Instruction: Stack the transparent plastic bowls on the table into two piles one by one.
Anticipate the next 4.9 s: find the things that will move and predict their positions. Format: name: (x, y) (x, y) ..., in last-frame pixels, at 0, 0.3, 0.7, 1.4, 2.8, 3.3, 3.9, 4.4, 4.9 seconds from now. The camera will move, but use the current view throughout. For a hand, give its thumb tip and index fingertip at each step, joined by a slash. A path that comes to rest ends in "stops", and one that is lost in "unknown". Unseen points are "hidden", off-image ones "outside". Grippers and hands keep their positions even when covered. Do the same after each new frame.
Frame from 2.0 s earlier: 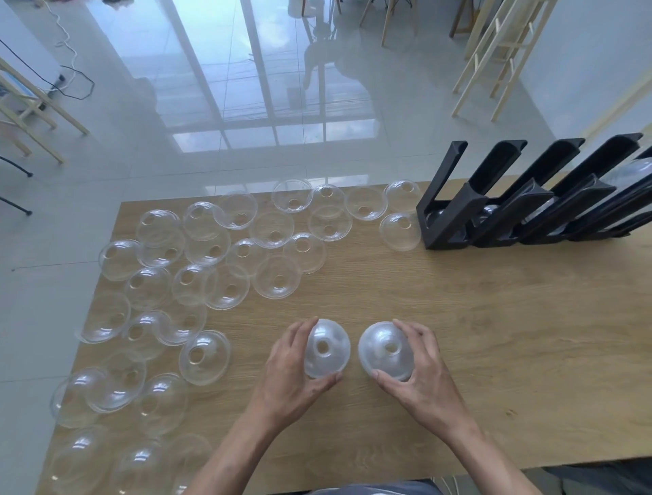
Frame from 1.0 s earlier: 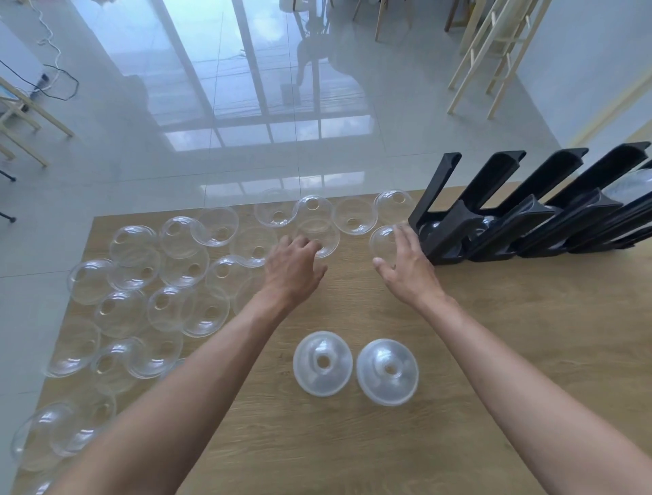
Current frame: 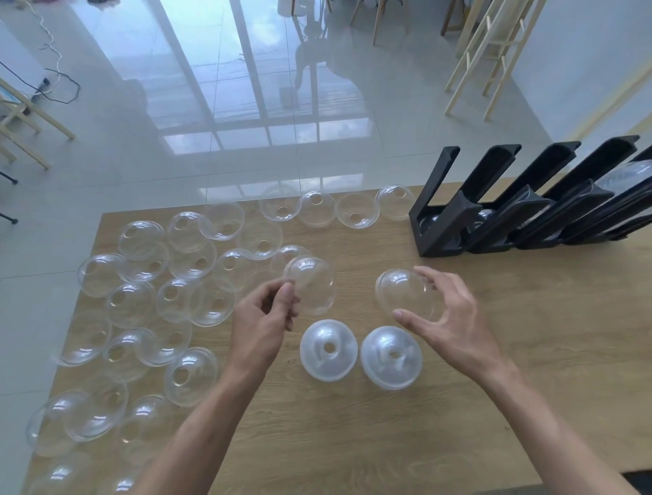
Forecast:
stack of clear plastic bowls: (328, 350) (328, 350) (330, 352) (328, 344) (328, 346) (328, 346) (328, 346) (330, 345) (264, 384)
stack of clear plastic bowls: (391, 357) (391, 357) (391, 360) (388, 353) (387, 354) (387, 354) (387, 354) (384, 354) (334, 374)
clear plastic bowl: (309, 285) (326, 343) (330, 350) hidden hidden hidden hidden hidden hidden
clear plastic bowl: (404, 296) (394, 356) (391, 359) hidden hidden hidden hidden hidden hidden
clear plastic bowl: (358, 209) (358, 209) (358, 209) (358, 209) (345, 245) (315, 259) (327, 343) (327, 346) hidden
clear plastic bowl: (395, 202) (395, 202) (395, 202) (395, 202) (381, 230) (382, 249) (388, 355) (384, 355) hidden
left hand: (287, 288)/(296, 284) (295, 347)/(304, 342) (323, 362)/(297, 324) (342, 350)/(309, 305) (330, 256)/(336, 248) (300, 269)/(299, 258) (297, 345)/(301, 339) (347, 376)/(314, 311) (281, 415)/(247, 358)
right hand: (396, 315)/(416, 267) (387, 386)/(406, 328) (377, 386)/(408, 330) (380, 362)/(409, 309) (380, 243)/(383, 212) (374, 267)/(384, 237) (380, 375)/(394, 330) (363, 379)/(400, 325) (316, 410)/(337, 339)

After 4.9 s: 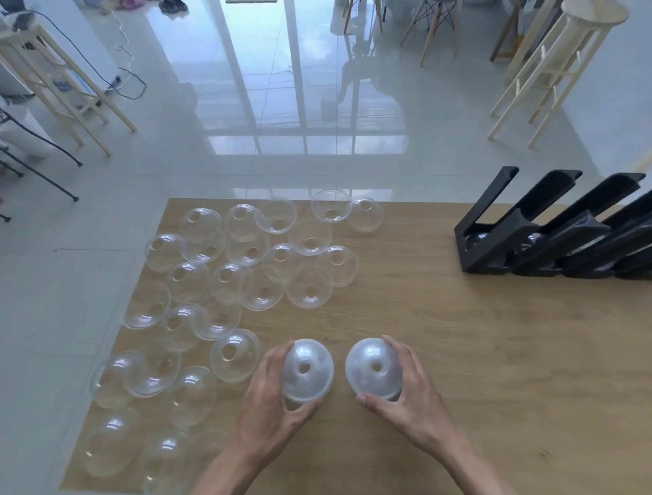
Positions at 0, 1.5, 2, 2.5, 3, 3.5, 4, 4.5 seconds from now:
clear plastic bowl: (310, 287) (289, 313) (302, 369) (305, 367) hidden hidden hidden hidden
clear plastic bowl: (337, 266) (380, 313) (368, 366) (368, 366) hidden hidden hidden hidden
clear plastic bowl: (262, 289) (262, 289) (262, 289) (262, 289) (262, 289) (263, 286) (268, 299) (305, 358)
clear plastic bowl: (310, 236) (310, 236) (310, 236) (310, 236) (310, 236) (310, 238) (358, 265) (366, 363)
left hand: (321, 400)/(295, 343) (258, 325)/(264, 318) (271, 373)/(273, 367) (322, 395)/(290, 336) (272, 314)/(262, 296) (270, 302)/(272, 298) (249, 310)/(251, 301) (276, 367)/(280, 359)
right hand: (358, 399)/(381, 337) (366, 336)/(378, 284) (353, 395)/(371, 335) (351, 398)/(378, 333) (354, 279)/(357, 265) (328, 253)/(320, 250) (377, 273)/(375, 268) (401, 367)/(396, 363)

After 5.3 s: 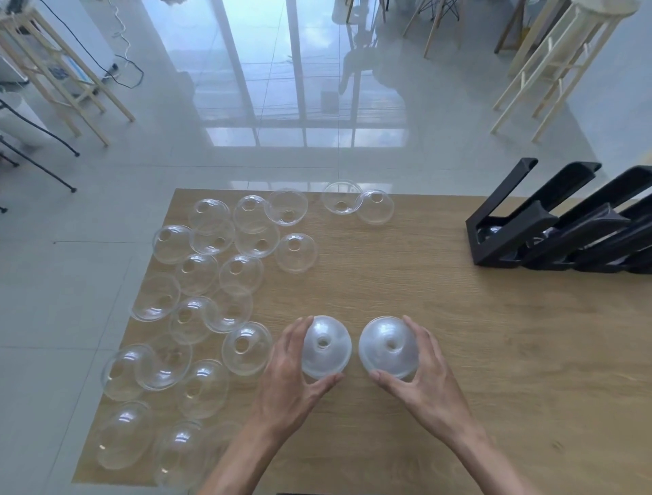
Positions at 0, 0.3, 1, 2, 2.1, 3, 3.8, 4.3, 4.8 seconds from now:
stack of clear plastic bowls: (324, 347) (324, 346) (324, 346) (324, 346) (324, 346) (314, 342) (303, 334) stops
stack of clear plastic bowls: (388, 348) (389, 348) (389, 348) (389, 348) (389, 348) (375, 346) (361, 337) stops
clear plastic bowl: (341, 198) (341, 198) (341, 196) (315, 322) (321, 336) (311, 343) hidden hidden hidden
clear plastic bowl: (375, 207) (375, 207) (376, 203) (402, 329) (394, 341) (372, 348) hidden hidden hidden
left hand: (343, 374)/(312, 317) (322, 300)/(299, 267) (341, 230)/(341, 201) (285, 327)/(294, 317) (291, 338)/(298, 331) (328, 366)/(298, 313) (261, 416)/(211, 343) (169, 477)/(126, 412) (179, 494)/(164, 436)
right hand: (372, 374)/(405, 315) (409, 294)/(424, 269) (367, 220)/(378, 187) (390, 353)/(409, 297) (384, 365)/(402, 310) (355, 372)/(392, 318) (344, 403)/(386, 328) (262, 486)/(286, 418) outside

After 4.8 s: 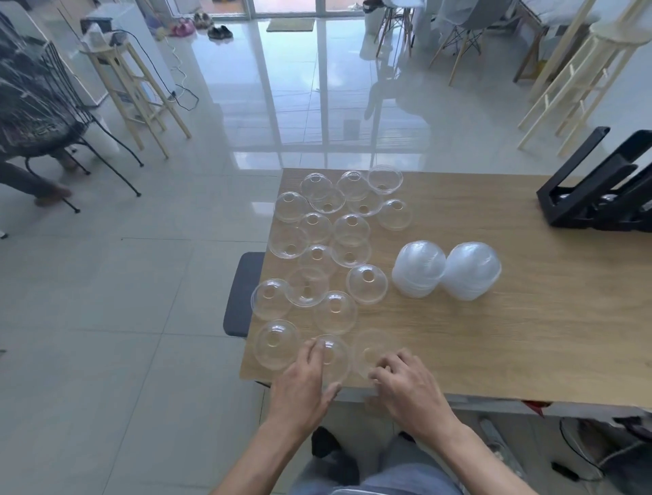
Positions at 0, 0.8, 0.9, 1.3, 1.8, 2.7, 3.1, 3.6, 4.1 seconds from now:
clear plastic bowl: (328, 359) (366, 277) (378, 265) (424, 259) (423, 265) hidden hidden hidden hidden
clear plastic bowl: (374, 355) (476, 262) (485, 251) (483, 260) (478, 258) hidden hidden hidden hidden
clear plastic bowl: (277, 344) (277, 344) (277, 344) (277, 344) (277, 344) (277, 344) (277, 344) (279, 345) (282, 313)
clear plastic bowl: (335, 312) (335, 312) (335, 312) (335, 312) (335, 312) (335, 312) (335, 312) (348, 324) (355, 303)
left hand: (341, 379)/(322, 336) (376, 295)/(352, 254) (394, 283)/(371, 242) (440, 269)/(419, 232) (445, 280)/(418, 238) (370, 278)/(339, 226) (302, 338)/(268, 288) (293, 362)/(266, 324) (295, 333)/(269, 291)
right hand: (380, 391)/(376, 383) (480, 280)/(481, 270) (502, 265)/(500, 256) (511, 271)/(509, 260) (467, 278)/(486, 236) (444, 271)/(483, 224) (357, 312)/(371, 271) (341, 342)/(350, 309) (343, 321)/(360, 280)

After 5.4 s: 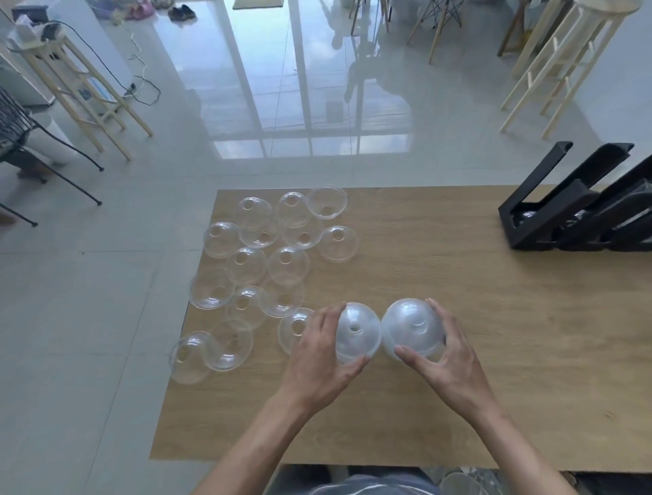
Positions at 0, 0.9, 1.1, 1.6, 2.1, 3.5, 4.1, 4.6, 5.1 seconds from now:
stack of clear plastic bowls: (354, 333) (263, 394) (263, 394) (263, 394) (263, 394) (263, 394) (263, 394) (263, 394) (270, 393)
stack of clear plastic bowls: (412, 331) (332, 382) stops
clear plastic bowl: (301, 331) (301, 331) (301, 331) (322, 323) (335, 310) hidden hidden hidden hidden
clear plastic bowl: (194, 357) (194, 357) (194, 357) (194, 357) (194, 357) (194, 357) (200, 356) (252, 375) (269, 390)
clear plastic bowl: (280, 296) (280, 296) (280, 296) (280, 296) (280, 296) (280, 296) (279, 299) (329, 336) (324, 381)
left hand: (368, 354)/(343, 302) (225, 373)/(223, 349) (230, 373)/(231, 353) (224, 360)/(226, 357) (199, 352)/(198, 343) (212, 363)/(199, 337) (216, 370)/(194, 336) (263, 409)/(244, 348) (292, 425)/(265, 352)
right hand: (398, 351)/(430, 299) (331, 335)/(341, 306) (301, 314)/(314, 300) (320, 322)/(328, 306) (327, 328)/(331, 286) (330, 319)/(330, 299) (295, 308)/(293, 309) (364, 341)/(356, 325) (347, 373)/(361, 345)

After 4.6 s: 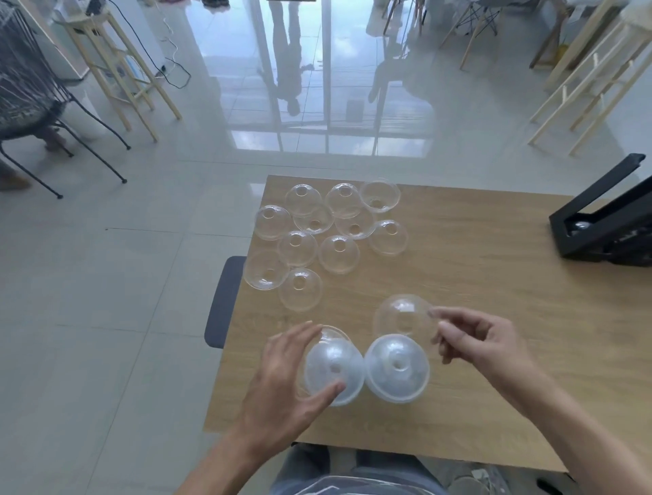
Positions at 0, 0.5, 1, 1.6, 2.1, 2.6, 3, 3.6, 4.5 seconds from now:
stack of clear plastic bowls: (334, 371) (337, 374) (313, 347) (311, 348) (311, 348) (311, 348) (311, 348) (310, 345) (316, 344)
stack of clear plastic bowls: (397, 368) (397, 368) (384, 344) stops
clear plastic bowl: (325, 354) (338, 371) hidden hidden hidden hidden hidden hidden hidden
clear plastic bowl: (404, 322) (399, 365) hidden hidden hidden hidden hidden hidden hidden
clear plastic bowl: (265, 269) (265, 269) (265, 269) (265, 269) (264, 272) (258, 273) (303, 317) (310, 338) hidden
clear plastic bowl: (301, 289) (301, 289) (301, 289) (301, 289) (299, 288) (312, 280) (380, 268) (379, 336) hidden
left hand: (342, 387)/(321, 327) (363, 406)/(337, 333) (333, 372)/(311, 310) (270, 295)/(263, 272) (263, 295)/(262, 290) (245, 278)/(246, 274) (269, 325)/(281, 319) (322, 363)/(292, 312) (339, 259)/(324, 238)
right hand: (444, 330)/(431, 314) (425, 360)/(433, 335) (374, 374)/(397, 313) (340, 262)/(339, 249) (308, 302)/(296, 264) (320, 294)/(308, 253) (389, 294)/(389, 240) (374, 374)/(390, 308) (390, 249)/(403, 228)

